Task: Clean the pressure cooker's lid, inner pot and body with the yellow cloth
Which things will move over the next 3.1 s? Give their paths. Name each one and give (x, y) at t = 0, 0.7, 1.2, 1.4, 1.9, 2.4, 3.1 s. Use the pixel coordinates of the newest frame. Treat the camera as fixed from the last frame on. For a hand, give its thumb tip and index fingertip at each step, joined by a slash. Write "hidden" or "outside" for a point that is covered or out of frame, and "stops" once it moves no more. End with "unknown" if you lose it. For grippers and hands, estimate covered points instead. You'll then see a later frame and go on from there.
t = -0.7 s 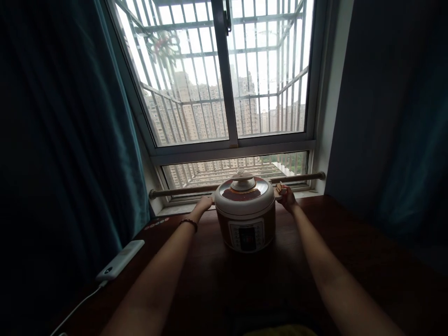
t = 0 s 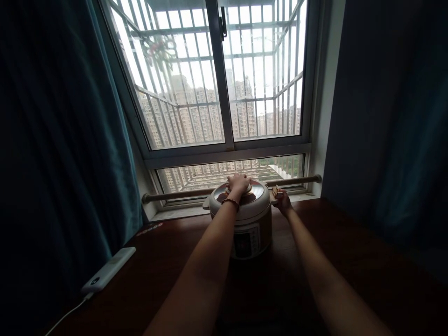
left hand: (251, 178)/(248, 181) (250, 181)/(249, 181) (252, 186)/(249, 182) (249, 186)/(248, 181) (248, 185)/(247, 180) (248, 185)/(247, 181) (242, 175)/(239, 172)
right hand: (279, 189)/(274, 193) (278, 189)/(274, 192) (279, 189)/(274, 193) (279, 189)/(274, 193) (278, 188)/(271, 194) (271, 186)/(272, 184) (273, 180)/(270, 184)

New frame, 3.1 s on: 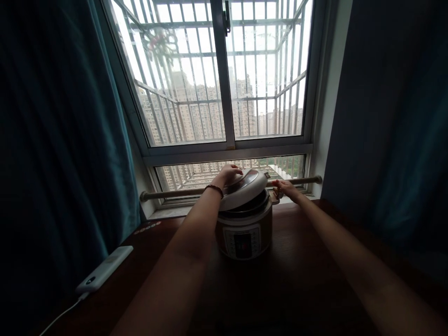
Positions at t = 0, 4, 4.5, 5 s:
round white-rimmed pressure cooker lid: (240, 189) hidden outside outside
yellow cloth with dark edging: hidden outside outside (351, 195)
right hand: (275, 180)/(271, 184) outside outside (347, 199)/(341, 189)

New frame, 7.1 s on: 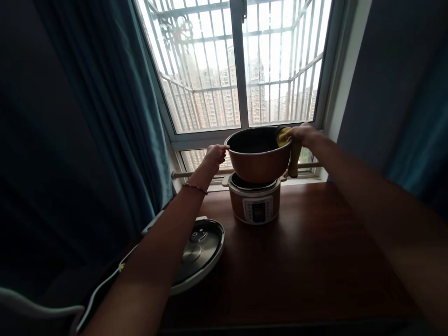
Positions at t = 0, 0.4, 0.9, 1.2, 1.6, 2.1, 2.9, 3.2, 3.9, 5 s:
dark nonstick inner pot: (258, 153) (274, 211) (273, 260) (273, 260) (272, 263) stops
yellow cloth with dark edging: (288, 142) (313, 204) (310, 250) (307, 248) (305, 251) (305, 253) (308, 259) (308, 259) (308, 259) (303, 301)
left hand: (229, 148)/(225, 150) (236, 204)/(231, 206) (238, 265)/(234, 266) (241, 266)/(236, 269) (241, 267)/(236, 269) (242, 268)/(237, 271) (242, 272)/(238, 273) (242, 271)/(239, 272) (240, 273)/(231, 266) (269, 300)/(276, 290)
right hand: (284, 136)/(290, 137) (309, 185)/(311, 185) (308, 244)/(308, 237) (304, 243)/(308, 238) (302, 245)/(305, 240) (302, 247)/(305, 242) (308, 256)/(317, 237) unknown

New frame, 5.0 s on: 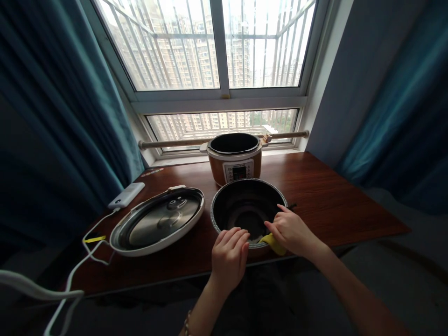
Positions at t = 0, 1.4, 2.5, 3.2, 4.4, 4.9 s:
dark nonstick inner pot: (249, 216) (249, 215) (257, 218) stops
yellow cloth with dark edging: (276, 241) (258, 194) (281, 252) (252, 256) (252, 191) (252, 192)
left hand: (245, 244)/(252, 235) (244, 247)/(248, 252) (256, 249)/(261, 242) (298, 252)/(290, 245) (241, 187)/(250, 180) (238, 196)/(246, 201)
right hand: (266, 223)/(273, 236) (257, 184)/(254, 189) (269, 231)/(272, 244) (299, 224)/(285, 224) (298, 237)/(287, 241) (294, 236)/(286, 240)

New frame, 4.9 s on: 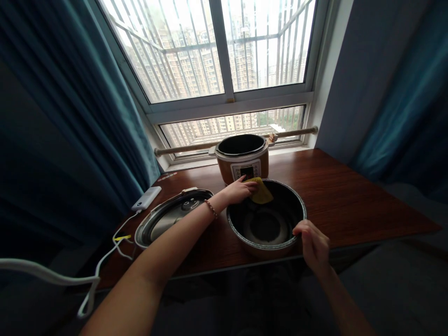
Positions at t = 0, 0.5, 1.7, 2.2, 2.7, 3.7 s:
yellow cloth with dark edging: (260, 191) (238, 204) (245, 249) (289, 241) (263, 193) (271, 234)
left hand: (247, 195)/(255, 200) (249, 207)/(246, 206) (231, 217)/(223, 208) stops
right hand: (303, 232)/(295, 236) (293, 231)/(288, 235) (237, 254)/(245, 246) (273, 226)/(286, 224) (266, 195)/(265, 200) (271, 246)/(271, 253)

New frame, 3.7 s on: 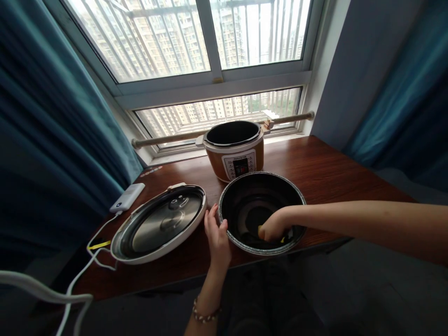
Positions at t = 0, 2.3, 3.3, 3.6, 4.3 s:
yellow cloth with dark edging: (270, 233) (243, 190) (237, 234) (237, 242) (256, 265)
left hand: (222, 220)/(218, 206) (242, 198)/(239, 202) (255, 253)/(257, 236) (220, 226)/(224, 217) (219, 209)/(220, 200)
right hand: (270, 246)/(270, 254) (281, 254)/(271, 252) (279, 252)/(273, 254) (273, 242)/(263, 236) (276, 251)/(279, 260)

